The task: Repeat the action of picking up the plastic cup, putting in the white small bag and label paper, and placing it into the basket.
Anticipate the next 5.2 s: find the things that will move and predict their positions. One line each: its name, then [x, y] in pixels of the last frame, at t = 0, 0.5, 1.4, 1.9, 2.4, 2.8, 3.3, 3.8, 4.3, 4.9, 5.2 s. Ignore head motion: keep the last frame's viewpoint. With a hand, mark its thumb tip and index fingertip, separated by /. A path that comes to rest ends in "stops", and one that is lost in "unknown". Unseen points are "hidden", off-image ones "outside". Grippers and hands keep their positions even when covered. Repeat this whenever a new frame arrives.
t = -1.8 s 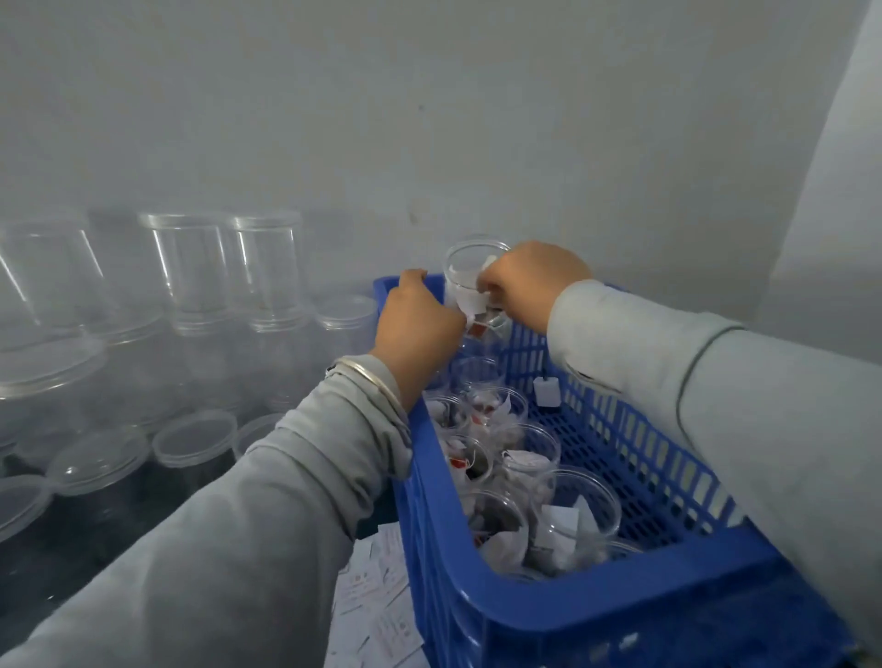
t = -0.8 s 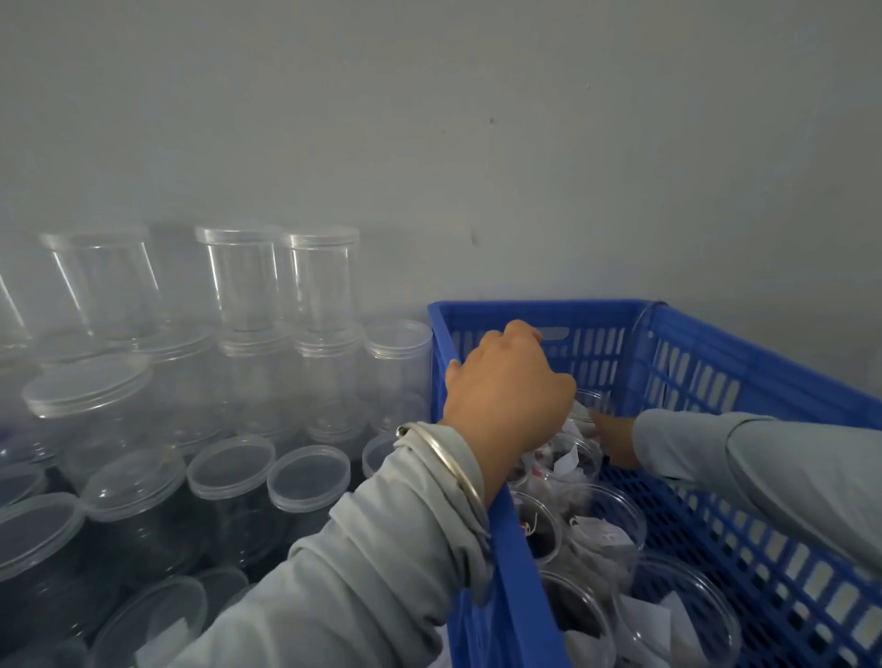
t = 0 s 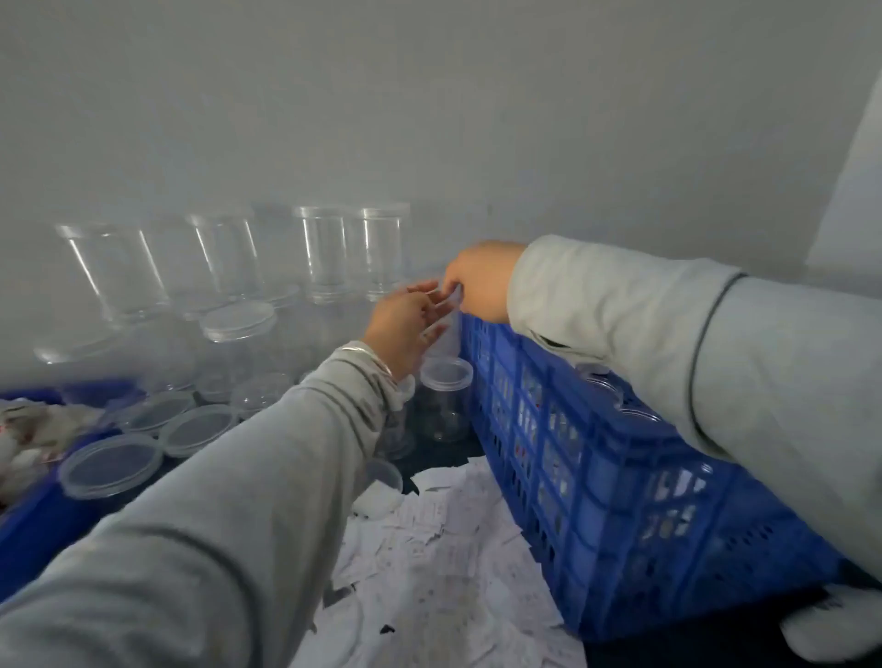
clear plastic jar: [249, 364] [246, 363] [172, 537] [241, 599] [251, 605] [262, 575] [269, 567] [271, 566] [275, 560] [372, 512] [336, 526]
round translucent lid: [238, 321] [223, 321] [79, 528] [123, 624] [123, 635] [119, 597] [45, 645] outside outside outside outside
left hand: [431, 310]/[439, 283] [34, 522]/[50, 508] [124, 551]/[100, 453] outside/[200, 533] outside/[213, 533] [206, 648]/[208, 503] [167, 591]/[172, 580] [113, 571]/[178, 649] [108, 558]/outside [89, 539]/[149, 660] [51, 500]/[112, 553]
right hand: [459, 292]/[448, 288] [191, 347]/[267, 302] [87, 628]/[124, 496] outside/[206, 540] outside/[234, 529] [207, 606]/[254, 527] [188, 608]/[213, 549] [189, 604]/[199, 563] [194, 605]/[211, 562] [305, 571]/[370, 503] [263, 589]/[329, 505]

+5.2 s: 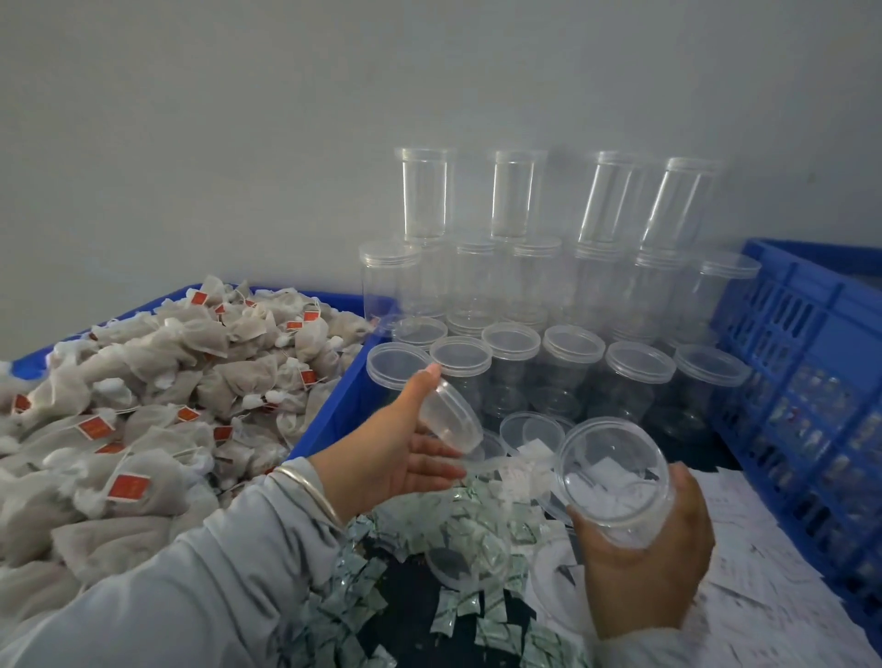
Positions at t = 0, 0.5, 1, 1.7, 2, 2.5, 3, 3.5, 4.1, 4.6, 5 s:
clear plastic jar: [617, 485] [605, 487] [467, 498] [418, 549] [417, 548] [419, 557] [419, 550] stops
round translucent lid: [449, 413] [544, 438] stops
white tea bag with red tag: hidden hidden hidden hidden [300, 367] [421, 441] [426, 595] [427, 597] [428, 597] [426, 600] hidden
white tea bag with red tag: hidden hidden hidden hidden hidden hidden hidden hidden [306, 387] [405, 426] [425, 587]
left hand: [448, 373]/[448, 436] [399, 397]/[421, 389] [240, 387]/[256, 360] [283, 411]/[282, 406] [306, 345]/[292, 350] [418, 423]/[430, 406] [292, 345]/[299, 359] [298, 461]/[312, 444] [290, 366]/[293, 373] [399, 399]/[404, 406] [396, 395]/[406, 400]
right hand: [561, 518]/[662, 461] [539, 516]/[630, 460] [398, 571]/[474, 458] [371, 647]/[453, 493] [370, 649]/[436, 515] [374, 648]/[438, 510] [367, 660]/[433, 515] [368, 650]/[439, 518] [370, 659]/[437, 511] [371, 646]/[441, 510] [369, 654]/[436, 512]

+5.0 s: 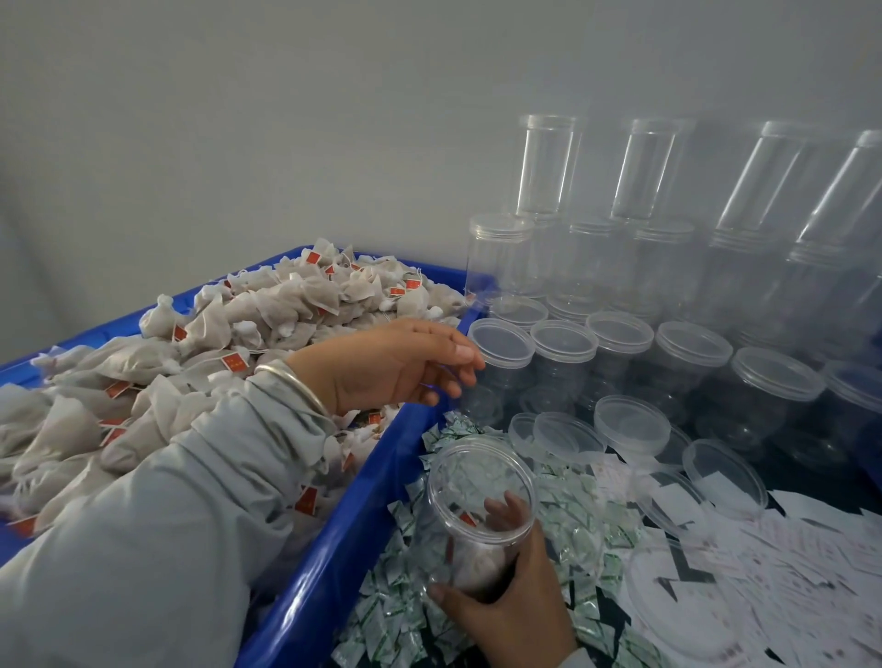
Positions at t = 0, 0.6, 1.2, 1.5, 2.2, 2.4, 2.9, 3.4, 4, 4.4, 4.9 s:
white tea bag with red tag: hidden hidden hidden [399, 385] [475, 383] [500, 519] [474, 517] stops
white tea bag with red tag: hidden hidden hidden hidden hidden hidden hidden hidden hidden [388, 369] [479, 420]
left hand: [473, 365]/[482, 372] [392, 403]/[401, 378] [393, 406]/[403, 401] [398, 379]/[394, 383] [483, 344]/[488, 354] [502, 367]/[505, 378] [397, 338]/[405, 338] [397, 405]/[401, 397] [380, 409]/[377, 411] [396, 359]/[385, 369] [480, 407]/[476, 398]
right hand: [420, 602]/[496, 486] [422, 609]/[492, 491] [422, 611]/[494, 490] [420, 608]/[491, 490] [417, 609]/[488, 490] [423, 601]/[474, 495] [425, 602]/[487, 498] stops

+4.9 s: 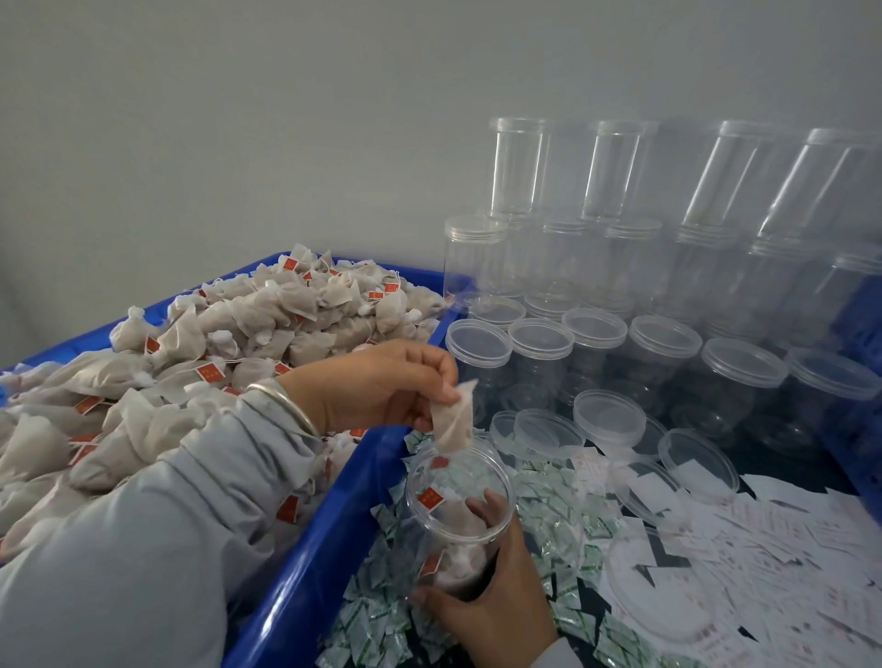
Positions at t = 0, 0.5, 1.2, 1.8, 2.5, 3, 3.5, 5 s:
clear plastic jar: [453, 518] [453, 520] [455, 518] [455, 519] [453, 519] [510, 491] [503, 474] [531, 500]
white tea bag with red tag: [453, 420] [455, 513] [456, 513] [456, 513] [455, 519] hidden hidden hidden
white tea bag with red tag: hidden hidden hidden [367, 360] [460, 467] [517, 489] [513, 458] [541, 480]
small green-white sachet: hidden hidden hidden hidden hidden hidden [604, 507] [553, 438]
left hand: [454, 407]/[449, 399] [396, 336]/[387, 348] [349, 429]/[360, 404] [375, 351]/[375, 338] [461, 403]/[487, 408] [505, 503]/[530, 436] [523, 495]/[524, 413] [556, 533]/[561, 428]
right hand: [406, 601]/[469, 492] [410, 592]/[457, 490] [423, 586]/[450, 506] [445, 566]/[438, 529] [417, 589]/[447, 492] [440, 575]/[514, 464] [618, 528]/[604, 475] [561, 423]/[565, 419]

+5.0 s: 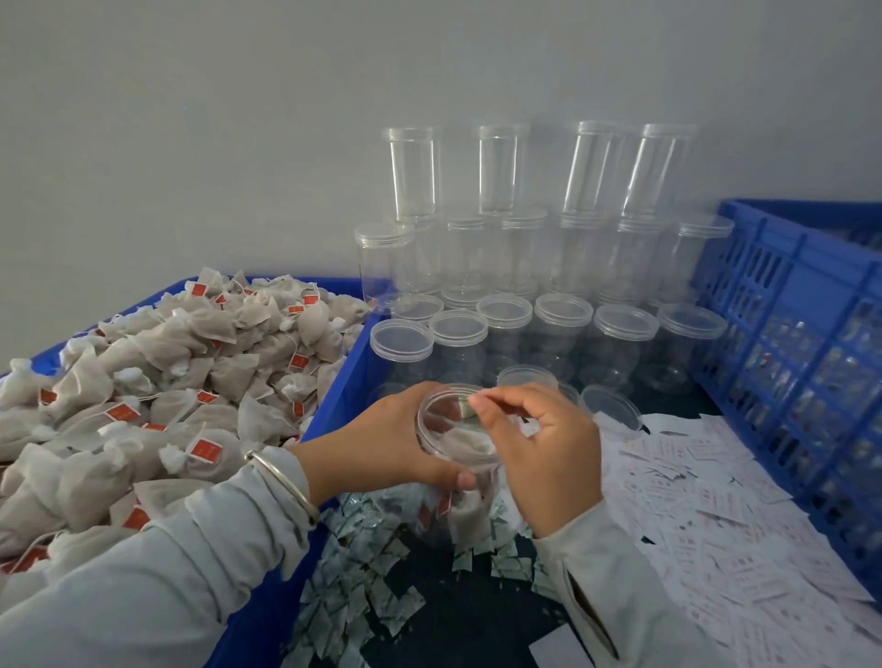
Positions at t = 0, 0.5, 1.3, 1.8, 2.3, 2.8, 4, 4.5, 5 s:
clear plastic jar: [458, 466] [518, 455] [574, 479] [580, 484] [584, 468] [765, 337] outside hidden hidden
white tea bag with red tag: [464, 446] [528, 430] [580, 449] [587, 452] hidden hidden hidden hidden hidden
white label paper: hidden hidden [646, 493] [668, 458] [581, 452] [764, 331] hidden hidden hidden
left hand: [480, 487]/[478, 400] [565, 465]/[544, 390] [622, 487]/[576, 419] [622, 497]/[572, 431] [638, 508]/[593, 417] [815, 383]/[744, 267] outside outside outside
right hand: [471, 394]/[475, 390] [622, 436]/[613, 425] [639, 498]/[639, 480] [673, 451]/[675, 433] [599, 430]/[579, 409] [826, 380]/[768, 353] outside outside outside

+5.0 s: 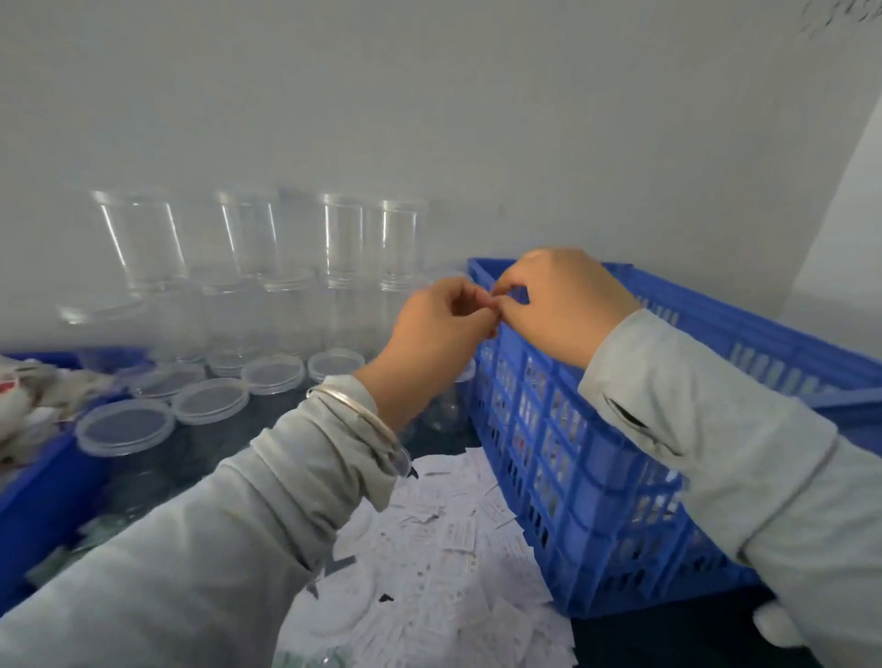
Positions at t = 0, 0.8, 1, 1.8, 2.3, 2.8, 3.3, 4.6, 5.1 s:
clear plastic jar: [138, 475] [138, 475] [138, 475] [177, 523] [235, 549] [267, 517] [331, 475] [149, 604] [166, 590]
round translucent lid: [125, 427] [125, 427] [125, 427] [117, 514] [157, 547] [162, 535] [106, 488] [216, 513] [216, 513]
left hand: [487, 316]/[495, 310] outside/[13, 469] [35, 483]/[36, 455] [114, 574]/[148, 454] [153, 623]/[199, 479] [184, 481]/[185, 515] [99, 446]/[147, 499] outside outside
right hand: [494, 290]/[496, 305] [112, 477]/[111, 419] [95, 482]/[118, 422] [105, 566]/[143, 460] [152, 604]/[232, 497] [226, 559]/[236, 487] [277, 526]/[343, 453] outside/[141, 550] outside/[161, 539]

